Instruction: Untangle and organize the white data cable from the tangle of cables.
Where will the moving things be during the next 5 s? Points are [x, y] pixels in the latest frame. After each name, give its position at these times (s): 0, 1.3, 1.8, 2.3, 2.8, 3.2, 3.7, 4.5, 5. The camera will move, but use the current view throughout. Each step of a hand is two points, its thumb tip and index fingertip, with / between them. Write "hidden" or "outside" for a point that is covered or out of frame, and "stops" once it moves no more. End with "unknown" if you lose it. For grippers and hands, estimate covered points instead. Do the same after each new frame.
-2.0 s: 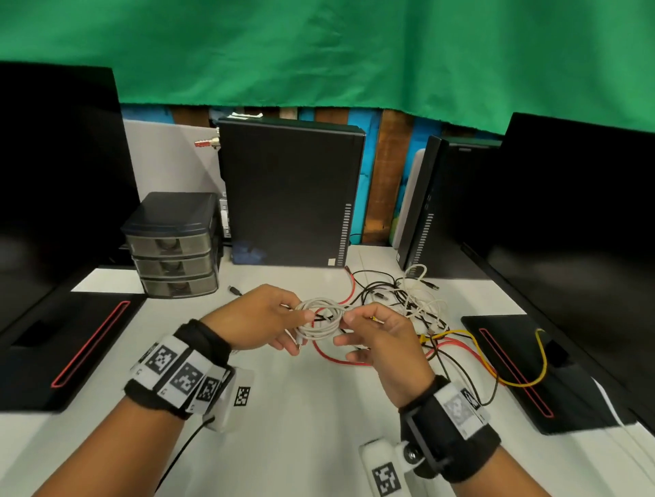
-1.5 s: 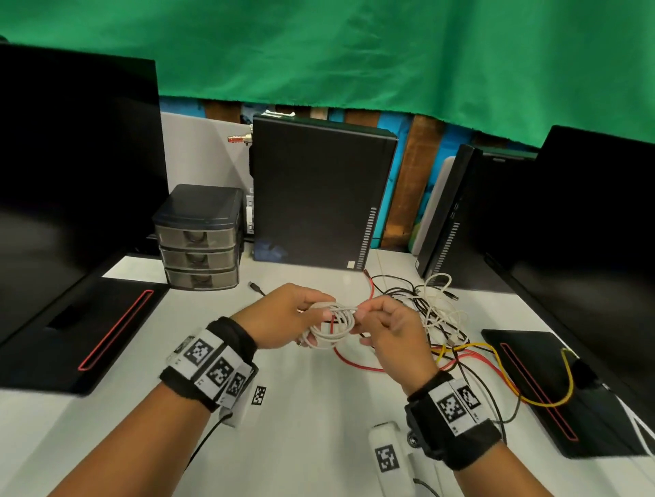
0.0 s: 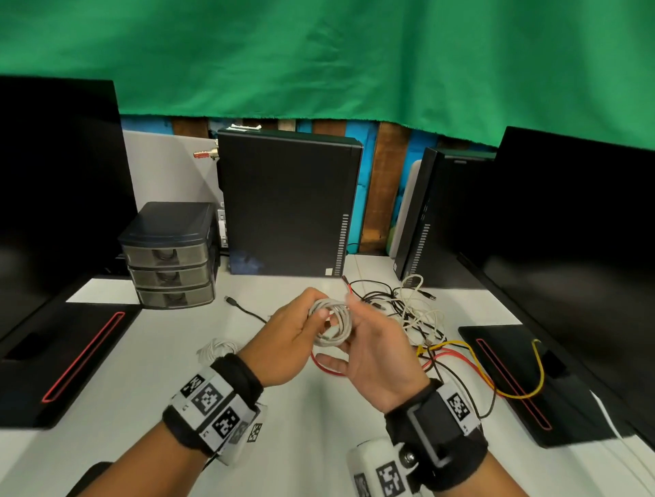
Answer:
grey-white coiled cable: [331, 321] [292, 369] [261, 391] [261, 391] [261, 391] [261, 391] [261, 391] [261, 391] hidden
white data cable: [416, 310] [416, 310] [416, 310] [416, 310] [411, 275] [409, 214] [408, 273] [349, 316] [357, 366]
left hand: [330, 306]/[335, 311] [230, 252]/[239, 253] [273, 280]/[280, 279] [388, 354]/[368, 344] [423, 259]/[415, 271] [353, 243]/[362, 271] [370, 301]/[384, 312] [331, 270]/[348, 292] [347, 307]/[362, 328]
right hand: [337, 303]/[314, 311] [306, 351]/[317, 360] [327, 357]/[328, 369] [428, 326]/[425, 339] [404, 286]/[407, 270] [473, 165]/[469, 166] [429, 225]/[430, 231] [380, 338]/[372, 343] [372, 364]/[364, 375]

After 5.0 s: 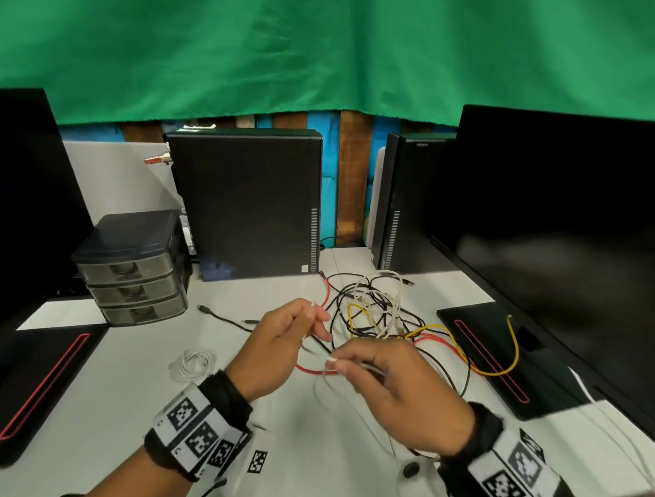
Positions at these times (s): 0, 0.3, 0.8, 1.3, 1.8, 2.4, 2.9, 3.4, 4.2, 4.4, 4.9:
white data cable: [327, 364] [364, 327] [327, 349] [328, 339] [361, 319] [364, 342] [334, 345] [351, 302] [356, 338] [307, 293] [348, 340]
left hand: [311, 304]/[328, 325] [348, 336]/[363, 363] [317, 309]/[337, 316] [310, 290]/[330, 306] [341, 314]/[367, 339] [357, 340]/[378, 366] [313, 303]/[321, 328] [316, 277]/[327, 317] [338, 331]/[365, 359] [292, 278]/[331, 282] [339, 326]/[347, 370]
right hand: [334, 361]/[328, 373] [375, 314]/[367, 317] [347, 352]/[347, 315] [337, 356]/[325, 375] [374, 318]/[362, 315] [379, 317]/[369, 319] [349, 351]/[339, 371] [401, 303]/[390, 308] [383, 299]/[373, 312] [327, 361]/[322, 381] [370, 324]/[355, 340]

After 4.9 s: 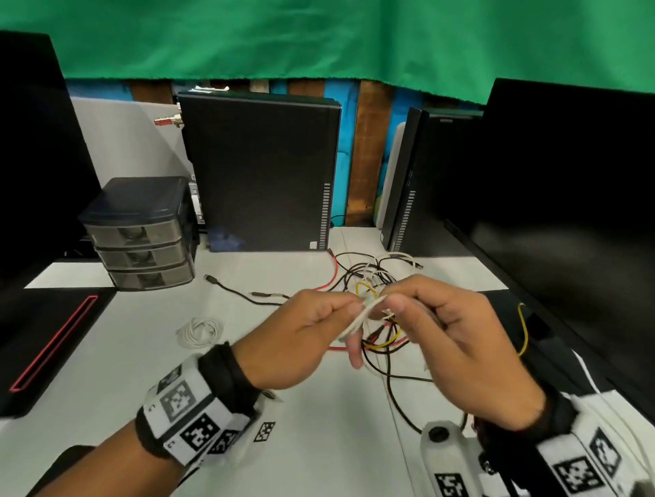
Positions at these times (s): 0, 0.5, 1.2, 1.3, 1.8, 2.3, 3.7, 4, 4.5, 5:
white data cable: [360, 316] [345, 314] [333, 302] [352, 310] [350, 324] [339, 296] [373, 297] [365, 309] [369, 308] [386, 322]
left hand: [355, 300]/[360, 344] [351, 305]/[366, 321] [335, 276]/[346, 302] [347, 294]/[357, 320] [338, 270]/[350, 324] [306, 251]/[339, 288] [362, 308]/[371, 337] [352, 276]/[381, 300] [366, 297]/[378, 332] [366, 301]/[379, 303]
right hand: [390, 299]/[374, 314] [370, 324]/[355, 341] [331, 358]/[341, 376] [349, 338]/[344, 348] [361, 311]/[351, 318] [360, 325]/[369, 296] [375, 305]/[375, 302] [372, 302]/[352, 295] [379, 307]/[363, 308] [401, 297]/[389, 308]

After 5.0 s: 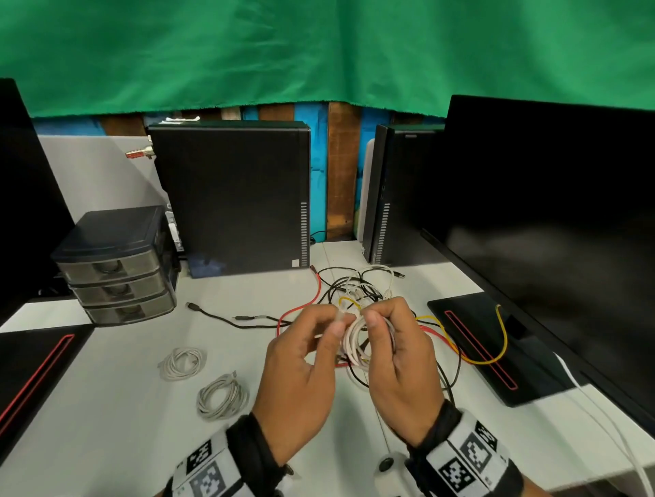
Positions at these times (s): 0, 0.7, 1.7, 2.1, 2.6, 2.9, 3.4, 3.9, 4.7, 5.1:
white data cable: [360, 338] [356, 355] [335, 354] [341, 342] [344, 345] [331, 328] [270, 309] [226, 343] stops
white data cable: hidden hidden hidden hidden [367, 293] [367, 293] [367, 293] [367, 293] [367, 293] [388, 298]
left hand: [339, 319]/[352, 320] [347, 332]/[366, 336] [323, 319]/[346, 318] [330, 320]/[351, 328] [343, 326]/[336, 351] [324, 316]/[324, 334] [251, 284]/[252, 276] [183, 250]/[186, 246] [352, 321]/[360, 323] [395, 299]/[383, 309]
right hand: [373, 312]/[363, 324] [363, 323]/[351, 327] [338, 334]/[332, 321] [366, 312]/[362, 321] [407, 280]/[400, 289] [342, 321]/[343, 322] [284, 297]/[289, 303] [246, 332]/[249, 344] [440, 295]/[436, 306] [430, 295]/[427, 306]

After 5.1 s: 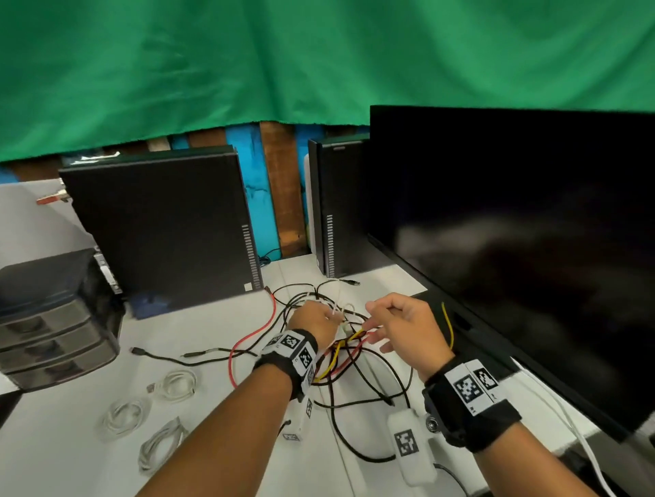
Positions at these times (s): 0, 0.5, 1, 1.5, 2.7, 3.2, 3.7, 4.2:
white data cable: [338, 309] [291, 167] [296, 266] [317, 253] [217, 363] [247, 345] [240, 364] [302, 349]
yellow cable: [348, 340] [329, 341] [214, 381] stops
left hand: [344, 310]/[335, 321] [260, 77]/[268, 94] [280, 242]/[284, 249] [248, 251]/[247, 275] [199, 296]/[217, 323] [228, 328]/[251, 353] [238, 327]/[252, 356] [281, 383]/[263, 402]
right hand: [368, 303]/[368, 314] [357, 302]/[356, 313] [314, 293]/[346, 244] [394, 257]/[382, 279] [235, 413]/[234, 419] [297, 325]/[287, 332] [247, 393]/[253, 406] [356, 277]/[350, 269]

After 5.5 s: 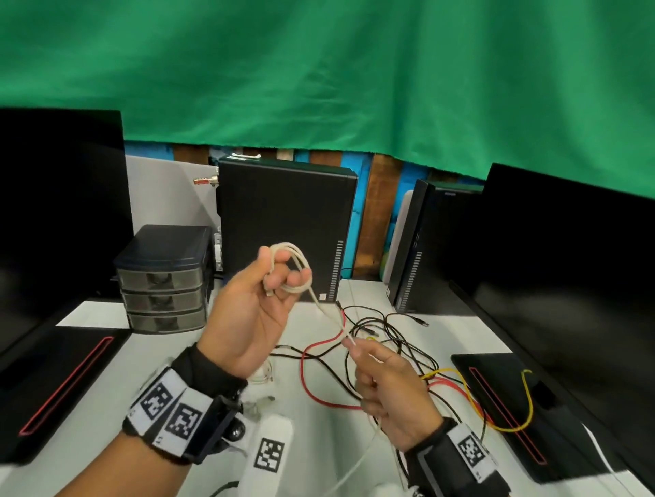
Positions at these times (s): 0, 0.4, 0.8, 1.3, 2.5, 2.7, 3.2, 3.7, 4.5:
white data cable: [297, 272] [256, 225] [249, 218] [238, 263] [334, 347] [326, 328] [308, 284] [363, 319] [383, 351]
left hand: [265, 247]/[286, 256] [208, 216]/[224, 225] [198, 211]/[212, 219] [208, 238]/[229, 233] [336, 316]/[331, 349] [318, 292]/[323, 327] [287, 268]/[318, 270] [348, 315]/[355, 349] [370, 342]/[389, 376]
right hand: [352, 350]/[344, 347] [417, 317]/[427, 320] [373, 319]/[378, 341] [354, 469]/outside [392, 303]/[377, 285] [348, 314]/[333, 309] [321, 387]/[320, 397] [391, 296]/[378, 293] [404, 336]/[386, 331]

